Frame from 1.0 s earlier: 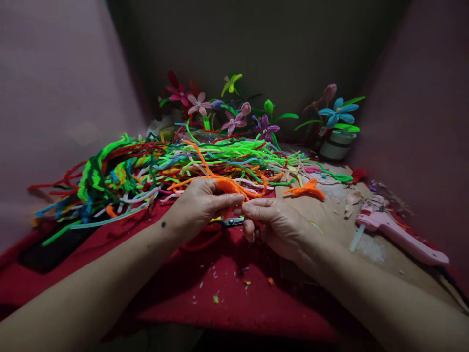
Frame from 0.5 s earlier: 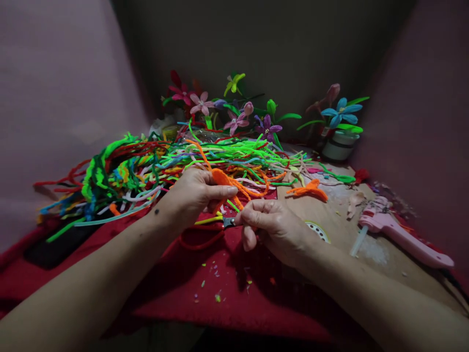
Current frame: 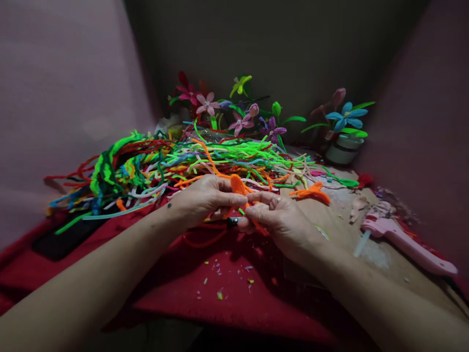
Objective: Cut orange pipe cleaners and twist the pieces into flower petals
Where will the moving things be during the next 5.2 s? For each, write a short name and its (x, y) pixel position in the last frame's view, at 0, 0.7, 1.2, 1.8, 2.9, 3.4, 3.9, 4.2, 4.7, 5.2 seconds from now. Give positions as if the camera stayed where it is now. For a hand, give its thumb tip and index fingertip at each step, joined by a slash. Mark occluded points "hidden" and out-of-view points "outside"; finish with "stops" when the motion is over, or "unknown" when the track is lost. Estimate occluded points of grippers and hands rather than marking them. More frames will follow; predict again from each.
orange pipe cleaner petal: (241, 191) (253, 198) (250, 204) (251, 202) (261, 199) (267, 192) (266, 194) (262, 196) (265, 198) (261, 197)
left hand: (248, 198)/(242, 202) (248, 201)/(242, 210) (252, 197)/(253, 201) (253, 202)/(252, 209) (250, 203)/(244, 211) (236, 186)/(230, 193) (229, 219)/(223, 220) (261, 209)/(257, 206) (258, 204)/(257, 203) (249, 201)/(252, 201)
right hand: (245, 207)/(243, 202) (246, 205)/(253, 215) (244, 211)/(246, 218) (242, 215)/(246, 224) (253, 203)/(260, 209) (262, 194)/(270, 201) (268, 200)/(273, 208) (259, 203)/(262, 206) (260, 203)/(256, 212) (257, 201)/(259, 213)

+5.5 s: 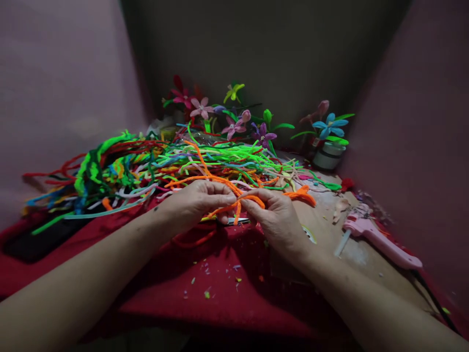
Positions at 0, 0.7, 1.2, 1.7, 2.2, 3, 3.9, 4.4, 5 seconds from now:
orange pipe cleaner petal: (245, 198) (254, 201) (246, 198) (248, 201) (252, 193) (252, 193) (295, 197) hidden hidden
long orange pipe cleaner: (210, 178) (210, 178) (210, 178) (210, 178) (210, 178) (210, 178) (216, 179) (220, 179) (229, 157)
left hand: (238, 202)/(236, 211) (240, 212)/(239, 216) (231, 191)/(230, 202) (240, 211)/(230, 226) (237, 205)/(232, 216) (241, 207)/(229, 220) (294, 191)/(289, 194) (217, 174)/(215, 176) (207, 163)/(206, 164)
right hand: (244, 200)/(237, 202) (247, 209)/(255, 219) (244, 201)/(242, 202) (244, 206)/(241, 210) (248, 195)/(249, 202) (251, 184)/(247, 194) (215, 261)/(248, 257) (263, 184)/(265, 219) (248, 193)/(243, 205)

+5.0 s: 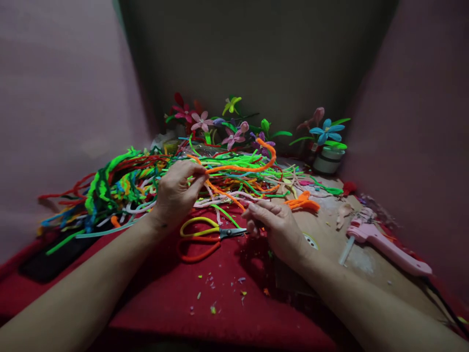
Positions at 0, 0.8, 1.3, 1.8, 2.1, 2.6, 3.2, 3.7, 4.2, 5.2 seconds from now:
long orange pipe cleaner: (229, 168) (252, 196) (237, 190) (237, 186) (231, 180) (219, 186) (228, 186) (232, 194) (233, 198) (234, 199)
red and yellow handled scissors: (220, 235) (220, 235) (220, 235) (220, 235) (220, 235) (221, 234) (226, 214) (222, 203) (224, 206) (228, 211)
left hand: (207, 177)/(207, 178) (229, 206)/(231, 207) (211, 194)/(207, 198) (208, 188)/(208, 190) (213, 198)/(213, 196) (201, 237)/(202, 235) (213, 218)/(207, 225) (205, 207)/(200, 214) (208, 209)/(201, 216) (214, 213)/(213, 219)
right hand: (248, 205)/(244, 217) (299, 163)/(294, 171) (282, 170)/(277, 178) (271, 183)/(272, 183) (265, 190)/(265, 189) (264, 193)/(268, 190) (270, 189)/(274, 188) (270, 188)/(270, 190) (266, 194)/(266, 195) (264, 200)/(267, 197)

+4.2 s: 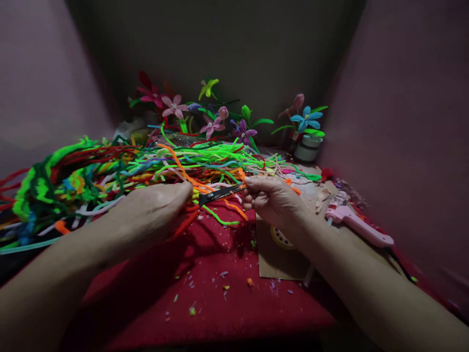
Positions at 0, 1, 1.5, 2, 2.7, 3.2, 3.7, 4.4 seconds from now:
long orange pipe cleaner: (208, 190) (211, 191) (211, 191) (198, 186) (217, 206) (218, 204) (211, 203) (210, 201)
red and yellow handled scissors: (200, 199) (205, 204) (205, 202) (209, 235) stops
left hand: (182, 204)/(174, 212) (189, 208)/(189, 214) (191, 209)/(190, 218) (202, 226)/(203, 222) (209, 211)/(207, 219) (205, 215)/(203, 222) (202, 209)/(199, 214) (199, 206)/(203, 209)

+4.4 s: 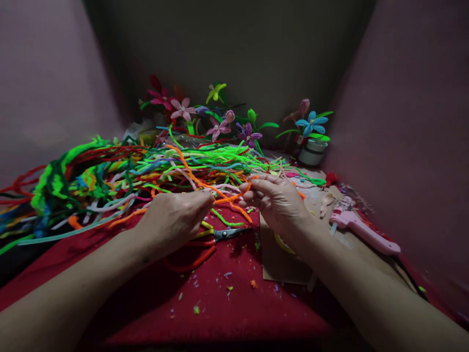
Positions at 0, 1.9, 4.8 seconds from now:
long orange pipe cleaner: (216, 201) (203, 200) (207, 206)
red and yellow handled scissors: (215, 235) (211, 207) (217, 216)
left hand: (205, 206)/(209, 209) (199, 216)/(201, 217) (206, 223)/(201, 234)
right hand: (250, 181)/(251, 182) (250, 184)/(257, 181) (252, 192)/(255, 179)

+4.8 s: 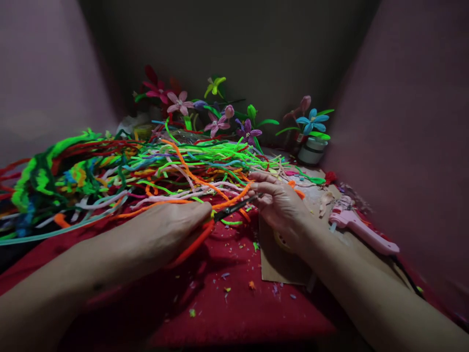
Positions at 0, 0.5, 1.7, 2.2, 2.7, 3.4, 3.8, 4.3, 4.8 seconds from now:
long orange pipe cleaner: (205, 204) (195, 193) (179, 171) (172, 173) (181, 179) (191, 184) (200, 190) (201, 190) (228, 180)
red and yellow handled scissors: (215, 215) (217, 240) stops
left hand: (203, 222)/(198, 233) (226, 220)/(225, 227) (202, 171)/(202, 187) (200, 175)/(192, 193) (202, 179)/(193, 196) (211, 194)/(211, 196) (214, 191)/(209, 208) (216, 191)/(209, 210) (197, 230)/(202, 229)
right hand: (252, 190)/(255, 176) (251, 187)/(253, 178) (221, 206)/(215, 208) (199, 201)/(195, 202) (201, 203)/(209, 210) (210, 204)/(216, 209) (211, 203)/(220, 212) (211, 206)/(227, 217) (235, 189)/(239, 189)

